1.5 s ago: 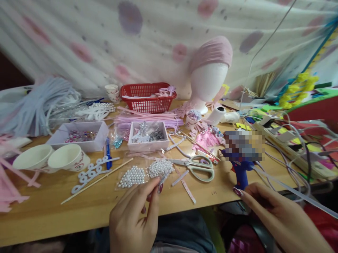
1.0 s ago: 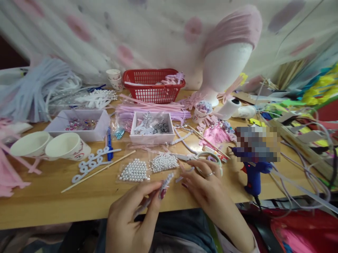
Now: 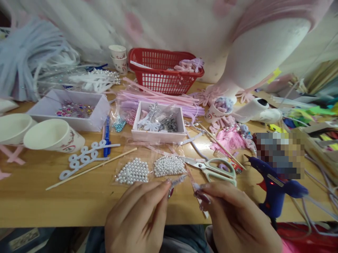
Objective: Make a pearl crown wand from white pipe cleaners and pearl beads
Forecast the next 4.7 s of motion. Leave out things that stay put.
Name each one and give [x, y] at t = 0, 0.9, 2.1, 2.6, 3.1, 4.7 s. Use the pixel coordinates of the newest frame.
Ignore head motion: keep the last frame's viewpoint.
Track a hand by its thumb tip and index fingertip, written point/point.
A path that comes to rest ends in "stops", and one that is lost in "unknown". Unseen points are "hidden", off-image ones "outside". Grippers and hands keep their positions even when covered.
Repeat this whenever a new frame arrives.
long white pipe cleaner with wrapped end: [175, 183] [179, 187] [184, 195] [167, 190] [192, 221] [197, 216]
short white pipe cleaner piece: [197, 188] [190, 182] [197, 183] [196, 179] [196, 174] [196, 174]
left hand: [160, 192]/[171, 188] [163, 195]/[174, 190] [187, 202]/[186, 204] [171, 199]/[165, 198] [190, 227]/[191, 227] [174, 230]/[196, 222]
right hand: [204, 191]/[202, 194] [196, 192]/[194, 186] [199, 190]/[203, 187] [204, 176]/[204, 174] [208, 216]/[191, 214] [208, 216]/[207, 216]

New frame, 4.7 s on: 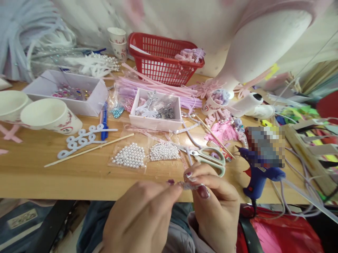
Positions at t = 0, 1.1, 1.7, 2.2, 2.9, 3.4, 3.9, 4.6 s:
long white pipe cleaner with wrapped end: [186, 186] [187, 179] [182, 179] [171, 171] [175, 170] [173, 174] [172, 179] [178, 184]
left hand: [165, 200]/[185, 191] [169, 196]/[182, 178] [166, 185]/[174, 184] [163, 178]/[171, 187] [174, 178]/[176, 186] [172, 176]/[172, 188] [166, 183]/[166, 198] [166, 187]/[166, 204]
right hand: [196, 186]/[195, 184] [195, 170]/[193, 182] [197, 163]/[196, 173] [213, 154]/[210, 153] [188, 158]/[180, 156] [189, 157]/[182, 160] [189, 166]/[182, 172] [193, 170]/[198, 188]

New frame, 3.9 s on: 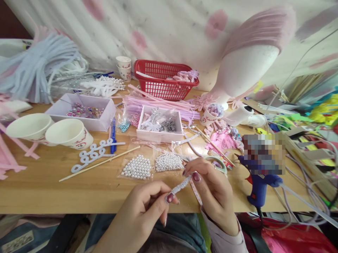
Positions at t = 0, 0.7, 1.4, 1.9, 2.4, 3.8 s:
long white pipe cleaner with wrapped end: [179, 188] [185, 193] [150, 170] [154, 170] [174, 184] [180, 183]
left hand: [173, 191]/[175, 207] [173, 195]/[174, 213] [145, 158]/[144, 156] [161, 183]/[155, 189] [165, 183]/[173, 179] [184, 181]/[184, 190]
right hand: [193, 175]/[188, 180] [197, 179]/[203, 196] [173, 198]/[165, 208] [178, 189]/[177, 199] [180, 185]/[176, 190] [193, 174]/[186, 181]

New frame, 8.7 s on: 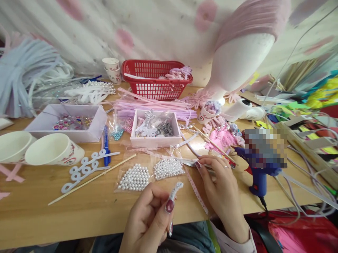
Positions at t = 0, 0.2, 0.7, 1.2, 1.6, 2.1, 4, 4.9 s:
long white pipe cleaner with wrapped end: [174, 193] [175, 193] [178, 195] [184, 199] [183, 199] [182, 200] [193, 209] [190, 199]
short white pipe cleaner piece: [198, 164] [204, 171] [204, 189] [201, 193] [198, 193] [196, 193] hidden hidden
left hand: [178, 196]/[171, 208] [177, 196]/[171, 207] [181, 199]/[175, 210] [185, 204]/[181, 214] [189, 207]/[180, 217] [183, 202]/[177, 213] [180, 216]/[187, 207] [179, 201]/[189, 207]
right hand: [200, 164]/[197, 166] [209, 167]/[207, 167] [208, 191]/[208, 191] [207, 198]/[209, 199] [204, 198]/[204, 200] [204, 196]/[198, 199] [201, 199]/[200, 207] [198, 186]/[200, 199]

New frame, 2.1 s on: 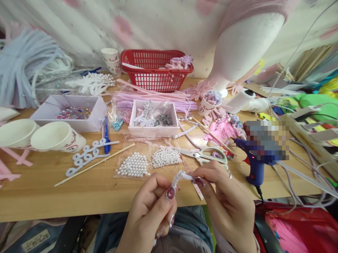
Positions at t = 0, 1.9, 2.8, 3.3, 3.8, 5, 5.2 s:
long white pipe cleaner with wrapped end: [175, 182] [186, 190] [184, 182] [175, 178] [179, 201] [183, 183] [180, 175]
left hand: [176, 183]/[171, 194] [175, 198]/[181, 190] [173, 184]/[183, 190] [162, 184]/[172, 183] [176, 206]/[177, 214] [173, 189]/[179, 202] [167, 181]/[174, 192]
right hand: [198, 179]/[191, 181] [192, 180]/[192, 188] [192, 169]/[193, 181] [189, 173]/[191, 181] [195, 200]/[190, 196] [200, 164]/[196, 173] [193, 165]/[191, 161]

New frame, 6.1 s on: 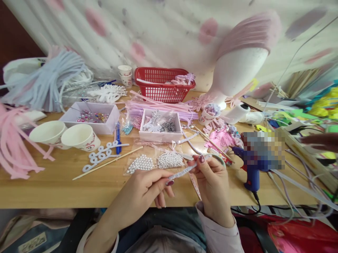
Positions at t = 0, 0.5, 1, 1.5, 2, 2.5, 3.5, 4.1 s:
long white pipe cleaner with wrapped end: [180, 174] [174, 160] [160, 168] [157, 168] [153, 172] [151, 169] [152, 164] [149, 164]
left hand: [170, 180]/[178, 184] [159, 161]/[158, 159] [137, 154]/[137, 155] [152, 161]/[150, 153] [140, 161]/[147, 158] [133, 157]/[138, 154] [147, 159]/[148, 159] [137, 155]/[138, 156]
right hand: [198, 158]/[196, 162] [194, 156]/[193, 157] [180, 180]/[179, 182] [174, 193]/[167, 190] [174, 191]/[168, 197] [171, 185]/[168, 188] [176, 180]/[173, 186] [175, 175]/[173, 181]

